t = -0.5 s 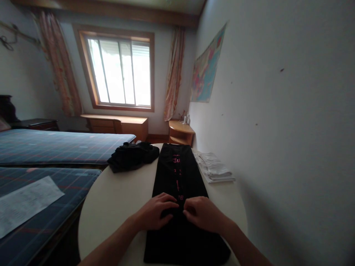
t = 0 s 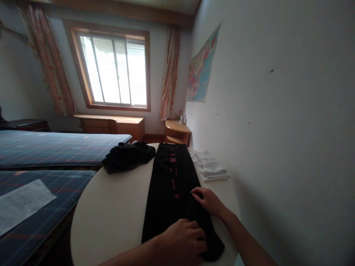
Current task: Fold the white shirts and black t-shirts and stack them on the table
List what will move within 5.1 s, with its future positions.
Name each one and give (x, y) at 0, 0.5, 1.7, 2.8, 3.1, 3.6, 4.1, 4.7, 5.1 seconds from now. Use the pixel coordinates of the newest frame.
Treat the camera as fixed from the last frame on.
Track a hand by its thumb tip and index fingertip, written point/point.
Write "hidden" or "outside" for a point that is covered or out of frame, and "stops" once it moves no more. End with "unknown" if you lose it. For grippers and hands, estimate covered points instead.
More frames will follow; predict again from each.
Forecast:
black t-shirt with pink print: (175, 191) (176, 192) (176, 192) (174, 181) (173, 181) (174, 181) (175, 183) (175, 186) (174, 189)
left hand: (205, 263)/(205, 252) (193, 246)/(194, 230) (196, 226)/(203, 224) (172, 219)/(178, 220) (173, 220)/(178, 221) (178, 221)/(182, 223) (174, 229)/(186, 217) (161, 203)/(162, 186) (159, 186)/(161, 182)
right hand: (193, 195)/(190, 194) (192, 187)/(190, 190) (194, 189)/(192, 191) (168, 163)/(167, 159) (168, 162)/(166, 161) (171, 166)/(171, 161) (176, 173)/(174, 168) (171, 230)/(163, 201) (167, 250)/(157, 222)

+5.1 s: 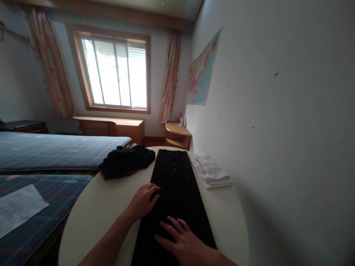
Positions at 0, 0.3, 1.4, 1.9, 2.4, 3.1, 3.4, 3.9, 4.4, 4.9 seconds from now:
black t-shirt with pink print: (174, 198) (174, 197) (174, 194) (172, 193) (172, 193) (172, 189) (172, 187) (172, 187) (172, 188) (172, 183)
left hand: (158, 195)/(161, 190) (162, 202)/(164, 189) stops
right hand: outside/(156, 237) (171, 192)/(168, 186) (183, 171)/(180, 171) (179, 169)/(177, 168) (174, 173)/(177, 162) (175, 164)/(173, 162) (176, 165)/(179, 160) (167, 164)/(169, 160) (168, 175)/(170, 167) (170, 167)/(172, 161)

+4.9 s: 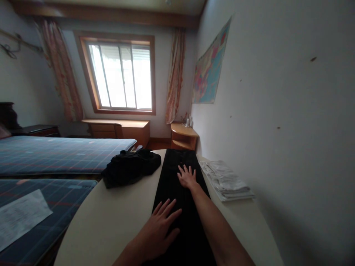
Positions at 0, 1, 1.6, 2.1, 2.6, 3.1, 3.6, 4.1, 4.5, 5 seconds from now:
black t-shirt with pink print: (181, 194) (184, 207) (183, 213) (183, 213) (184, 206) (184, 204) (184, 199) (183, 191) (183, 194) (185, 230)
left hand: (177, 231)/(183, 210) (169, 242)/(179, 222) (170, 258)/(178, 261) (178, 254)/(176, 252) (167, 254)/(178, 237) (168, 238)/(176, 225) (159, 225)/(169, 203) (167, 217)/(171, 206) (166, 235)/(173, 230) (163, 251)/(169, 235)
right hand: (178, 174)/(179, 166) outside/(170, 254) outside outside (187, 242)/(184, 236) (213, 244)/(210, 241) (209, 215)/(200, 207) (194, 213)/(191, 209) (200, 237)/(190, 230) (208, 259)/(203, 246)

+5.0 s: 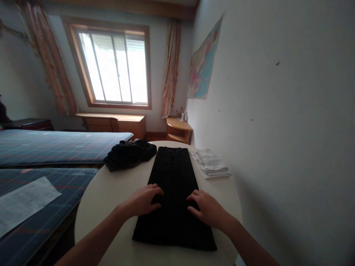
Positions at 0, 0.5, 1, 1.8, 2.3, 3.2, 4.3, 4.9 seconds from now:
black t-shirt with pink print: (174, 194) (173, 193) (173, 182) (172, 201) (173, 202) (174, 186) (172, 208) (171, 208)
left hand: (158, 206)/(162, 198) (156, 202)/(158, 198) (162, 176)/(163, 167) (162, 228)/(170, 202) (158, 194)/(161, 185) (167, 167)/(168, 159) (159, 186)/(159, 181) (154, 186)/(157, 182)
right hand: (190, 209)/(187, 203) (192, 206)/(190, 200) (180, 175)/(179, 169) (179, 244)/(172, 214) (186, 191)/(184, 185) (184, 163)/(183, 159) (166, 261)/(164, 265) (189, 188)/(190, 186)

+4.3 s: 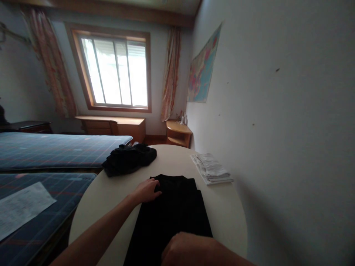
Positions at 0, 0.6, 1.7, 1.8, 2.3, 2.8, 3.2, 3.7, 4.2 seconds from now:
black t-shirt with pink print: (173, 217) (172, 218) (172, 216) (172, 215) (172, 215) (172, 215) (172, 213) (172, 198) (173, 202)
left hand: (159, 193)/(159, 188) (154, 193)/(157, 189) (161, 181)/(164, 172) (167, 187)/(171, 177) (168, 183)/(168, 175) (157, 179)/(159, 172) (156, 179)/(156, 176) (159, 161)/(160, 158) (155, 175)/(156, 169)
right hand: outside (191, 196)/(191, 193) (183, 179)/(180, 173) (174, 185)/(173, 177) (171, 183)/(173, 176) (182, 179)/(180, 173) (186, 180)/(184, 177) (188, 164)/(187, 158) (193, 175)/(190, 169)

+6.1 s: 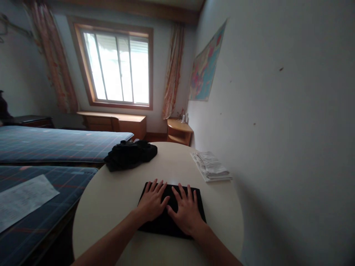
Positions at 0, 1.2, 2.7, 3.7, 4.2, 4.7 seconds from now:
black t-shirt with pink print: (171, 208) (171, 208) (206, 153) (212, 162) stops
left hand: (169, 197)/(168, 183) (155, 179)/(154, 176) (165, 181)/(164, 173) (165, 183)/(166, 176) (165, 181)/(165, 174) (147, 164)/(147, 155)
right hand: (167, 206)/(172, 187) (170, 191)/(173, 191) (208, 143)/(212, 143) (203, 158)/(210, 154) (171, 175)/(175, 169) (172, 179)/(175, 172)

